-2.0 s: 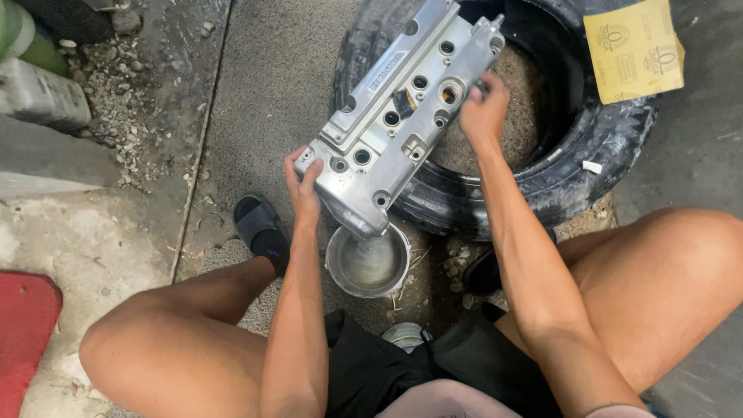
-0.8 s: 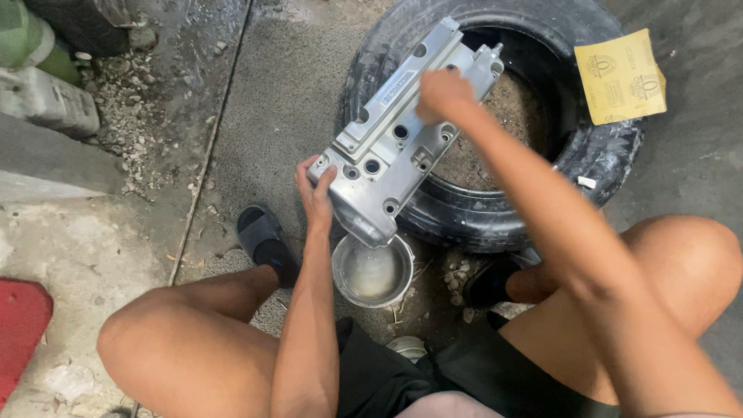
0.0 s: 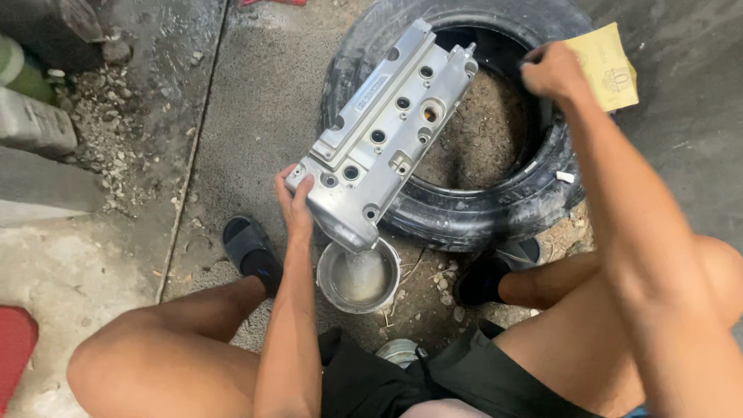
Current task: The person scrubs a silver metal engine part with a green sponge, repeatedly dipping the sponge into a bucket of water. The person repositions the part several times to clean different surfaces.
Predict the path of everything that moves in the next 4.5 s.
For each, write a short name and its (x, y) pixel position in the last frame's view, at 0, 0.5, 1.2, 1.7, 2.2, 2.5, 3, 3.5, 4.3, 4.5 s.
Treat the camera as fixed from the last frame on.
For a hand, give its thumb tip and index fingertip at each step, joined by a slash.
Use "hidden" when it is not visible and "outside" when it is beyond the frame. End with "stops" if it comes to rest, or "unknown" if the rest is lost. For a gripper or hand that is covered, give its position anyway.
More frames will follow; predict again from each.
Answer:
green sponge with dark abrasive pad: (533, 56) (425, 77) (394, 69) (391, 68) (363, 103) (437, 31) (405, 64) (402, 65) (422, 65) (417, 76)
left hand: (308, 178)/(295, 167) (313, 178)/(298, 165) (356, 149)/(339, 138) (355, 148)/(340, 138) (355, 148)/(340, 140) (356, 146)/(340, 136) (357, 146)/(340, 141) (359, 147)/(342, 137) (363, 144)/(338, 134) (362, 144)/(332, 134)
right hand: (521, 68)/(525, 64) (415, 78)/(426, 67) (404, 74)/(402, 72) (390, 80)/(390, 78) (369, 114)/(371, 110) (420, 38)/(428, 40) (406, 60)/(408, 59) (410, 76)/(406, 75) (419, 70)/(423, 66) (411, 80)/(418, 77)

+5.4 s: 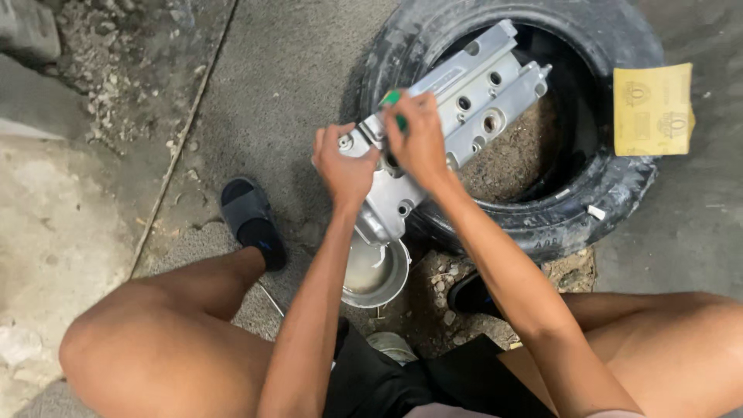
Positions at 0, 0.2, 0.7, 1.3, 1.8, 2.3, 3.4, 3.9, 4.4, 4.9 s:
silver metal engine valve cover: (447, 125) (447, 126) (439, 130) (434, 134) (434, 135) (422, 136) (425, 133) (424, 141) stops
green sponge with dark abrasive pad: (395, 106) (404, 109) (362, 139) (394, 199) (391, 215) (381, 205) (356, 157) (512, 177) (479, 184) (489, 182)
left hand: (373, 150)/(352, 132) (375, 151)/(350, 134) (330, 139)/(346, 133) (359, 136)/(361, 126) (351, 113)/(370, 117) (332, 102)/(377, 115) (322, 96)/(380, 105) (330, 102)/(384, 108) (380, 107)/(393, 112) (392, 113)/(393, 110)
right hand: (389, 121)/(392, 113) (389, 122)/(393, 116) (353, 155)/(359, 145) (384, 208)/(391, 201) (387, 225)/(392, 223) (374, 210)/(381, 212) (360, 178)/(356, 168) (506, 195)/(511, 182) (466, 196)/(473, 182) (472, 193)/(485, 180)

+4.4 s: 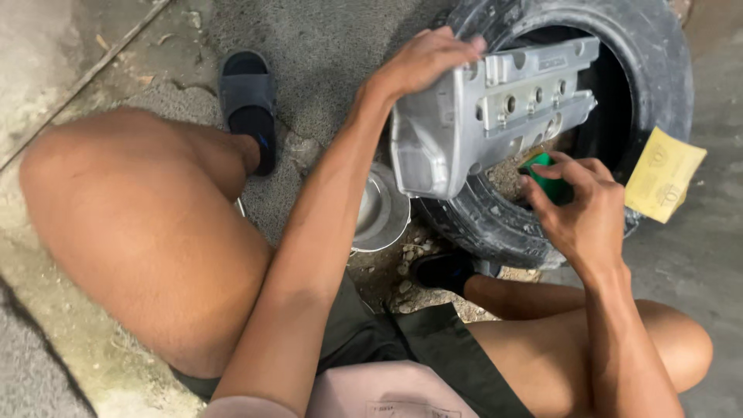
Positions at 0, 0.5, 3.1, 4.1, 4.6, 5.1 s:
silver metal engine valve cover: (497, 114) (494, 113) (447, 58) (473, 102) (476, 103) (504, 122)
green sponge with dark abrasive pad: (546, 176) (555, 179) outside outside outside hidden
left hand: (474, 51)/(470, 66) (481, 65)/(475, 64) (366, 185)/(368, 112) (422, 219)/(438, 167) (426, 210)/(443, 166) (465, 224)/(491, 186)
right hand: (525, 183)/(540, 172) (534, 182)/(551, 175) outside outside outside/(725, 299) unknown

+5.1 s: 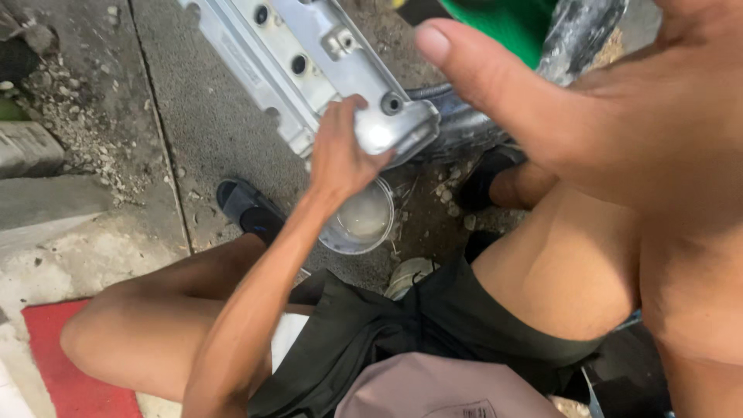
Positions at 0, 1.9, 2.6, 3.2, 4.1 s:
green sponge with dark abrasive pad: hidden outside outside (334, 107) (277, 169)
small white soap piece: hidden hidden (204, 92) (237, 186) (263, 165)
left hand: (389, 152)/(363, 107) (456, 49)/(452, 26) (226, 104)/(227, 63) (227, 162)/(253, 150) (266, 145)/(278, 135)

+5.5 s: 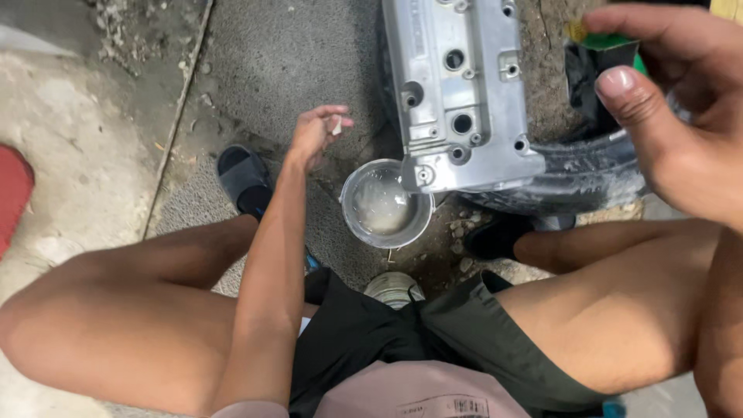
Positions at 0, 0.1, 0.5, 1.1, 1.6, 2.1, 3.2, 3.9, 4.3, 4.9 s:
green sponge with dark abrasive pad: (604, 60) (632, 60) (702, 46) (669, 66) (655, 69) (656, 73) (708, 81) (678, 92) outside outside
small white soap piece: (336, 124) (334, 121) (316, 133) (317, 105) (308, 104) (304, 77) hidden hidden hidden hidden
left hand: (339, 115)/(347, 105) (335, 113)/(346, 102) (321, 134)/(335, 127) (339, 109)/(324, 98) (330, 106)/(315, 96) (327, 80)/(310, 76) (400, 209)/(399, 203) (412, 195)/(412, 182) (384, 219)/(382, 218) (642, 158)/(643, 143)
right hand: (603, 70)/(597, 23) (624, 76)/(618, 26) (692, 81)/(694, 18) (661, 96)/(661, 47) (650, 96)/(652, 46) (646, 98)/(655, 51) (671, 108)/(696, 62) (643, 133)/(688, 64) (707, 134)/outside outside

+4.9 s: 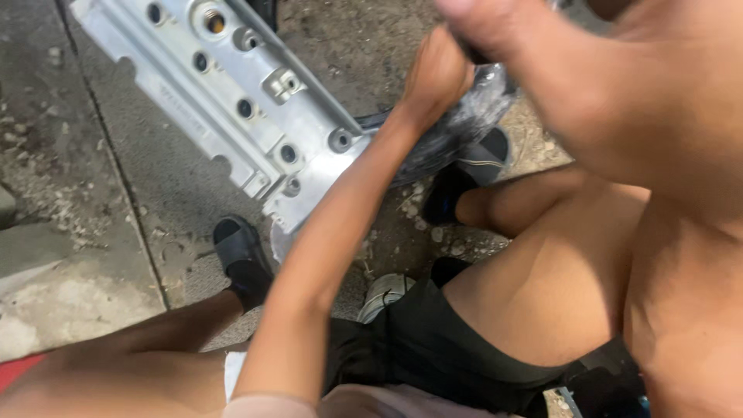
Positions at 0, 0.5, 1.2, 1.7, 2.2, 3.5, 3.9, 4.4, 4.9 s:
green sponge with dark abrasive pad: (474, 49) outside hidden hidden (400, 91) (307, 172) (295, 185) (311, 174) (311, 156)
left hand: (482, 51)/(472, 37) (544, 11)/outside (399, 90)/(393, 94) (333, 211)/(373, 179) (327, 209)/(332, 184) (326, 212)/(280, 171) (322, 228)/(262, 166) (298, 220)/(256, 167) (280, 159)/(275, 127)
right hand: (486, 22)/outside outside unknown

